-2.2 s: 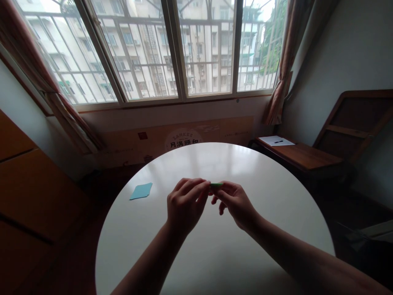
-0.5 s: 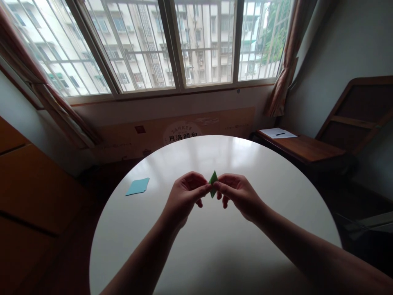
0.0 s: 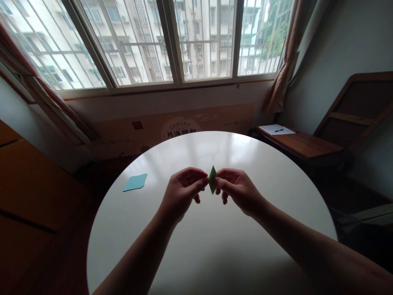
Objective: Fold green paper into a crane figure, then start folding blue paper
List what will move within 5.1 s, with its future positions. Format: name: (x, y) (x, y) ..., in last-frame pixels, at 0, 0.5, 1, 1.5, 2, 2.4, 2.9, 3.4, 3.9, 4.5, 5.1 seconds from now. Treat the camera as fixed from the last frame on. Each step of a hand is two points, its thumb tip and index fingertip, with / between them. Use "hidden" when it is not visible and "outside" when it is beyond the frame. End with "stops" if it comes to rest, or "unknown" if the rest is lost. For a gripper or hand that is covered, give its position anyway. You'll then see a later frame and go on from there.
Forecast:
left hand: (211, 182)/(207, 179) (214, 181)/(206, 178) (210, 181)/(210, 177) (209, 182)/(211, 179) (209, 177)/(206, 175) (212, 179)/(212, 182) (215, 182)/(213, 184) (215, 183)/(214, 185) (212, 184)/(210, 186) stops
right hand: (211, 182)/(207, 182) (210, 184)/(207, 185) (212, 183)/(207, 182) (212, 185)/(207, 182) (214, 180)/(212, 182) (209, 187)/(207, 187) (211, 181)/(210, 181) (212, 177)/(212, 180) (212, 178)/(211, 181) (206, 189)/(205, 190) (207, 186)/(207, 189)

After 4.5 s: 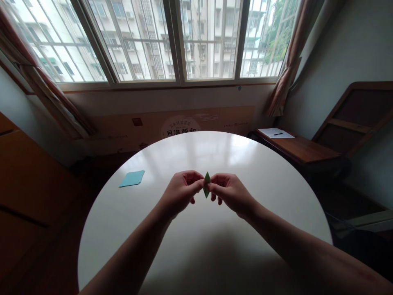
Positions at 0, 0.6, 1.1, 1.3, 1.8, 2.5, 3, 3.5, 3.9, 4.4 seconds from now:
folded green paper: (207, 184) (207, 183) (207, 181) (208, 180) (203, 176) (203, 177) stops
left hand: (208, 182)/(207, 186) (207, 183)/(206, 185) (209, 186)/(206, 190) (209, 184)/(206, 189) (204, 175)/(202, 179) (206, 178)/(205, 181) (208, 180)/(207, 183) (208, 180)/(208, 183) (210, 179)/(209, 178) (212, 181)/(211, 181)
right hand: (204, 188)/(203, 190) (204, 186)/(205, 188) (205, 184)/(204, 186) (206, 182)/(205, 185) (209, 175)/(204, 179) (208, 175)/(204, 182) (208, 180)/(209, 178) (207, 184)/(208, 180) (209, 181)/(208, 179) (209, 185)/(208, 181)

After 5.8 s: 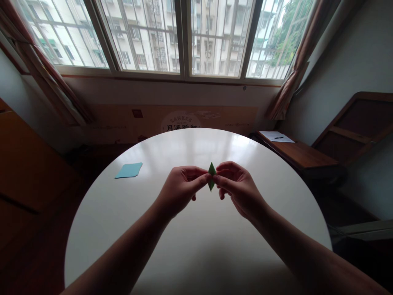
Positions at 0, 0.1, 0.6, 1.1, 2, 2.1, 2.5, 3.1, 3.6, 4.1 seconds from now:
left hand: (215, 178)/(216, 178) (215, 178)/(214, 177) (214, 178)/(215, 178) (213, 180)/(216, 179) (213, 178)/(210, 183) (212, 177)/(210, 182) (210, 174)/(207, 180) (213, 177)/(210, 180) (210, 170)/(210, 179) (210, 175)/(209, 179)
right hand: (213, 180)/(217, 172) (214, 180)/(217, 171) (214, 177)/(212, 179) (215, 177)/(214, 180) (209, 183)/(209, 187) (208, 182)/(208, 186) (211, 186)/(208, 190) (210, 184)/(209, 189) (210, 178)/(209, 184) (208, 178)/(208, 183)

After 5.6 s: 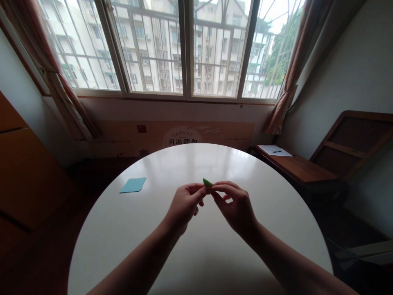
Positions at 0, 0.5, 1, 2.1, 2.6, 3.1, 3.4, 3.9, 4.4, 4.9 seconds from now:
folded green paper: (208, 184) (209, 189) (208, 191) stops
left hand: (214, 189)/(213, 190) (212, 192)/(212, 193) (210, 192)/(210, 195) (212, 192)/(212, 195) (211, 190)/(210, 193) (210, 186)/(211, 194) (211, 192)/(210, 196) (208, 182)/(212, 194) (210, 194)/(210, 196) (212, 195)/(212, 196)
right hand: (212, 192)/(209, 192) (209, 193)/(210, 193) (212, 191)/(208, 194) (210, 196)/(210, 194) (208, 198)/(208, 195) (210, 193)/(209, 198) (208, 197)/(207, 199) (209, 196)/(209, 201) (208, 198)/(207, 200) (212, 198)/(212, 200)

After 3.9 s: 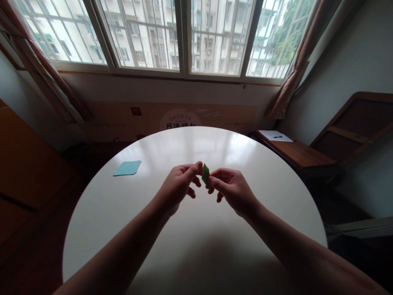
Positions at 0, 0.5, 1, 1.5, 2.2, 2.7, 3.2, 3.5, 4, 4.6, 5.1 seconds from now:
folded green paper: (206, 175) (203, 175) (207, 175) (204, 178) (204, 176) (203, 179) (206, 183) (206, 178) (206, 178) (209, 173) (209, 174)
left hand: (205, 163)/(209, 177) (206, 176)/(207, 179) (209, 178)/(209, 179) (207, 180)/(205, 183) (208, 178)/(206, 182) (207, 180)/(204, 184) (209, 185)/(205, 189) (210, 179)/(207, 181) (208, 176)/(205, 177) (204, 172)/(203, 169) (209, 173)/(208, 176)

